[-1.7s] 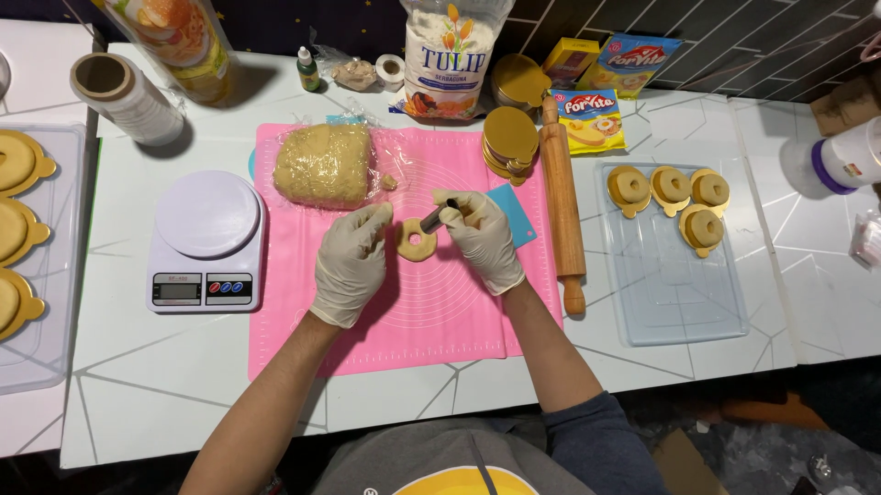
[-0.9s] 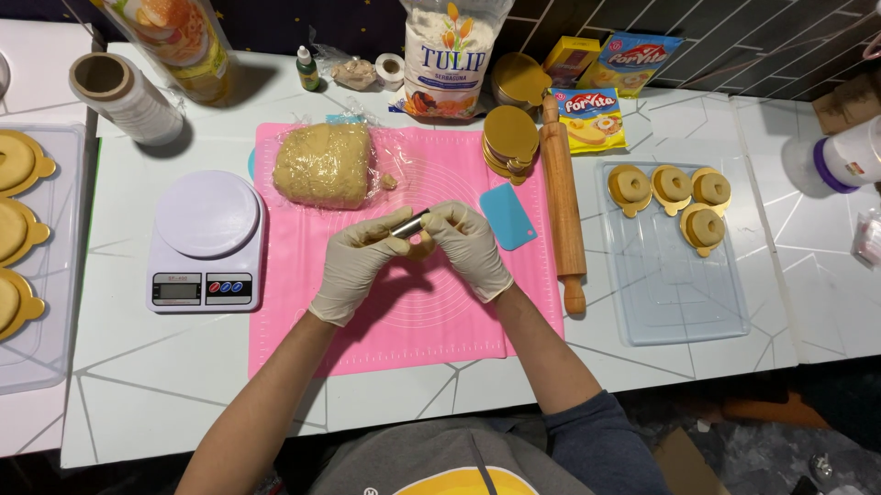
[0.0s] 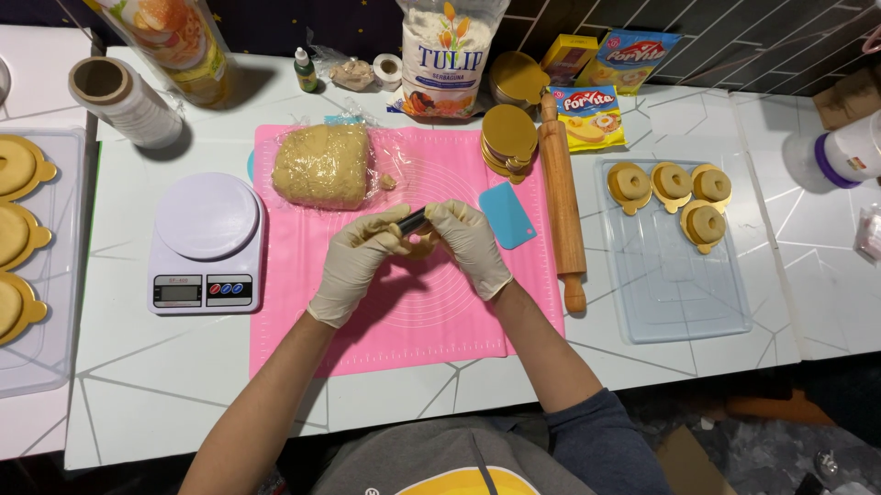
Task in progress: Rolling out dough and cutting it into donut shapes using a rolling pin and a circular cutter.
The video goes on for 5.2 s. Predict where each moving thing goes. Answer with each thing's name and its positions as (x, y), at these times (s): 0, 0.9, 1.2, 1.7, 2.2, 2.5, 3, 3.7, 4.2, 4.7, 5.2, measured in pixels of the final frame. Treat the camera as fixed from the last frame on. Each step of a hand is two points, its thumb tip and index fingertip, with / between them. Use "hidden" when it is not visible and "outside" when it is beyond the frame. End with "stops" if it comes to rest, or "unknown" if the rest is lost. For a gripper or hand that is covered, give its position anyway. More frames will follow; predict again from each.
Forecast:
small metal cylindrical cutter: (412, 221) (471, 182) (455, 178) stops
round gold cake board with tab: (509, 131) (509, 131) (509, 131) (509, 131) (509, 131) (507, 128) (520, 129) (342, 194) (363, 201) (401, 223) (409, 237)
small dough plug: (396, 231) (362, 195) (363, 199) (376, 199) (370, 195) (366, 195) (372, 194) hidden hidden (368, 205) (370, 207)
left hand: (399, 231)/(396, 214) (374, 206)/(361, 199) (380, 212)/(366, 202) (387, 209)/(373, 207) (374, 215)/(374, 192) (369, 212)/(368, 193) (378, 216)/(372, 194) (319, 189)/(325, 186) (341, 197)/(346, 195) (363, 209)/(379, 192) (365, 222)/(376, 212)
right hand: (426, 209)/(425, 217) (459, 184)/(469, 184) (470, 179)/(475, 176) (438, 209)/(439, 197) (499, 158)/(541, 130) (480, 134)/(538, 116) (534, 115)/(549, 104) (417, 230)/(407, 198) (407, 232)/(408, 222) (402, 235)/(402, 216) (426, 209)/(427, 201)

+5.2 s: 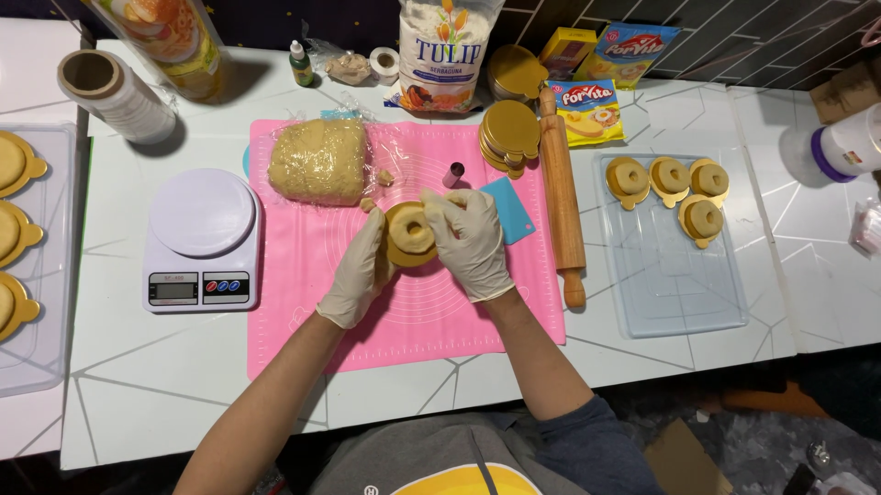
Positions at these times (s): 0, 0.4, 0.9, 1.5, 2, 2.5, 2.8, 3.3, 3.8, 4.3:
donut-shaped dough ring: (412, 230) (404, 224) (404, 230) (412, 250) (398, 226) (407, 231) (579, 198) (683, 219) (670, 220) (671, 222)
round gold cake board with tab: (407, 235) (401, 231) (403, 237) (408, 254) (396, 231) (404, 238) (573, 203) (676, 221) (666, 222) (666, 224)
left hand: (363, 220)/(374, 210) (363, 212)/(375, 202) (357, 212)/(380, 209) (358, 225)/(368, 208) (379, 208)/(382, 207) (351, 200)/(387, 192) (349, 200)/(373, 192) (350, 202)/(367, 191) (351, 204)/(365, 193) (375, 215)/(386, 200)
right hand: (426, 207)/(426, 198) (430, 216)/(416, 191) (436, 218)/(415, 193) (437, 225)/(401, 212) (432, 205)/(424, 193) (434, 224)/(430, 223) (599, 212)/(601, 210) (689, 233)/(691, 236) (685, 233)/(693, 232) (582, 277)/(573, 269)

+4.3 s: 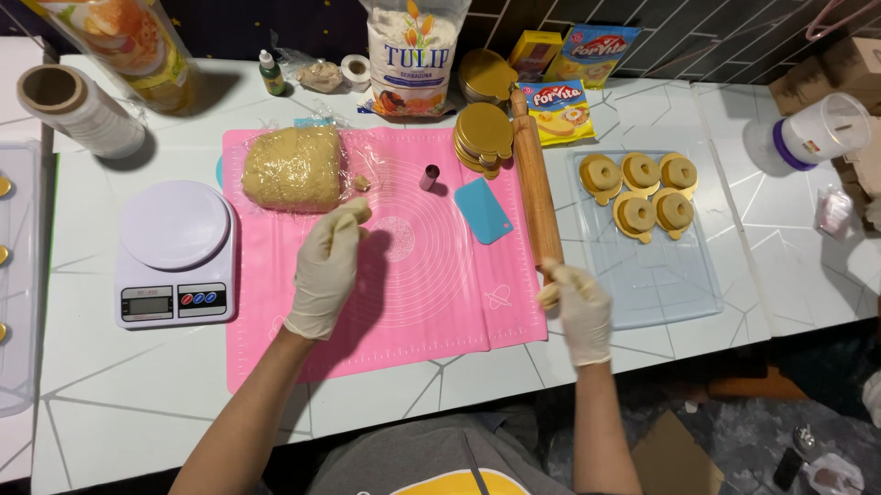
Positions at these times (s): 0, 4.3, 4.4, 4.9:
left hand: (349, 219)/(359, 204) (211, 322)/(210, 319) (241, 289)/(235, 269) (332, 229)/(356, 217)
right hand: (558, 271)/(549, 265) (372, 250)/(376, 209) stops

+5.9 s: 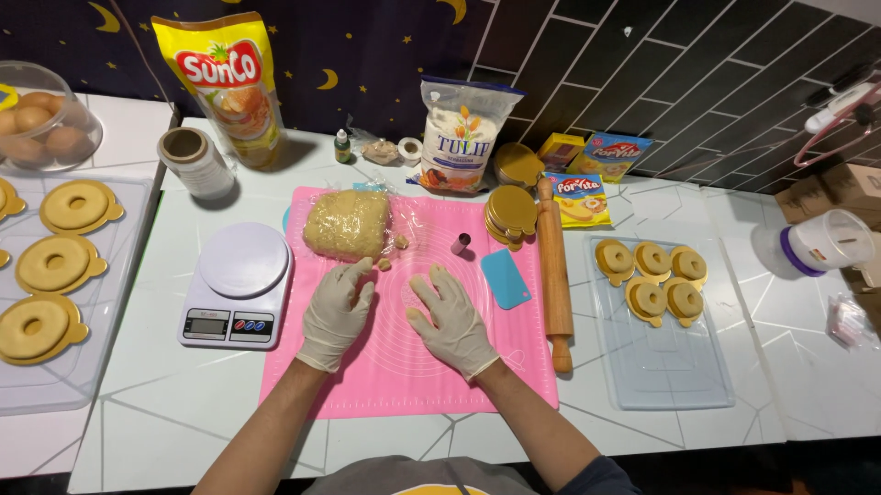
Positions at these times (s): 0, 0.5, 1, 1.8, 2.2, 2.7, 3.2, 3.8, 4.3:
left hand: (369, 285)/(372, 262) (404, 234)/(402, 230) (359, 209)/(350, 212) (389, 236)/(377, 231) (378, 234)/(364, 235) (351, 241)/(347, 221) (346, 219)/(338, 209) (363, 206)/(362, 205) (331, 208)/(315, 214)

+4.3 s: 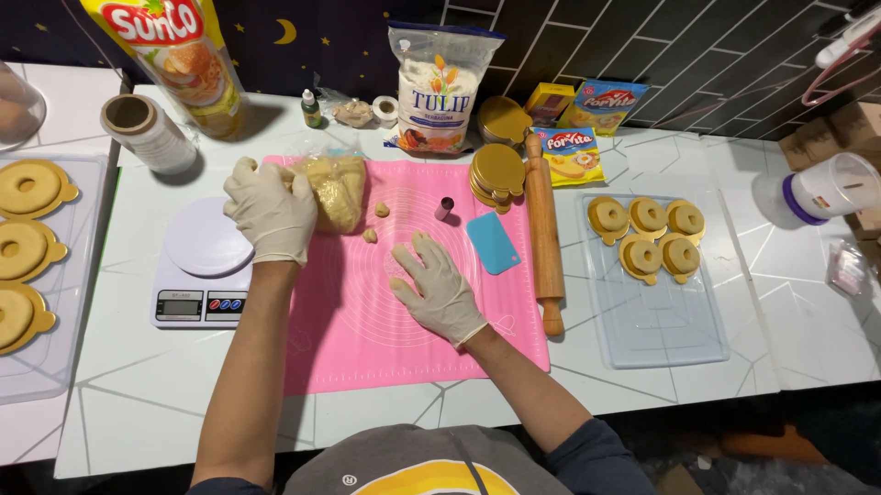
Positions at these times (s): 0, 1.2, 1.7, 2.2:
left hand: (299, 175)/(284, 182) (298, 106)/(219, 60) (358, 215)/(363, 196) (335, 220)/(328, 218)

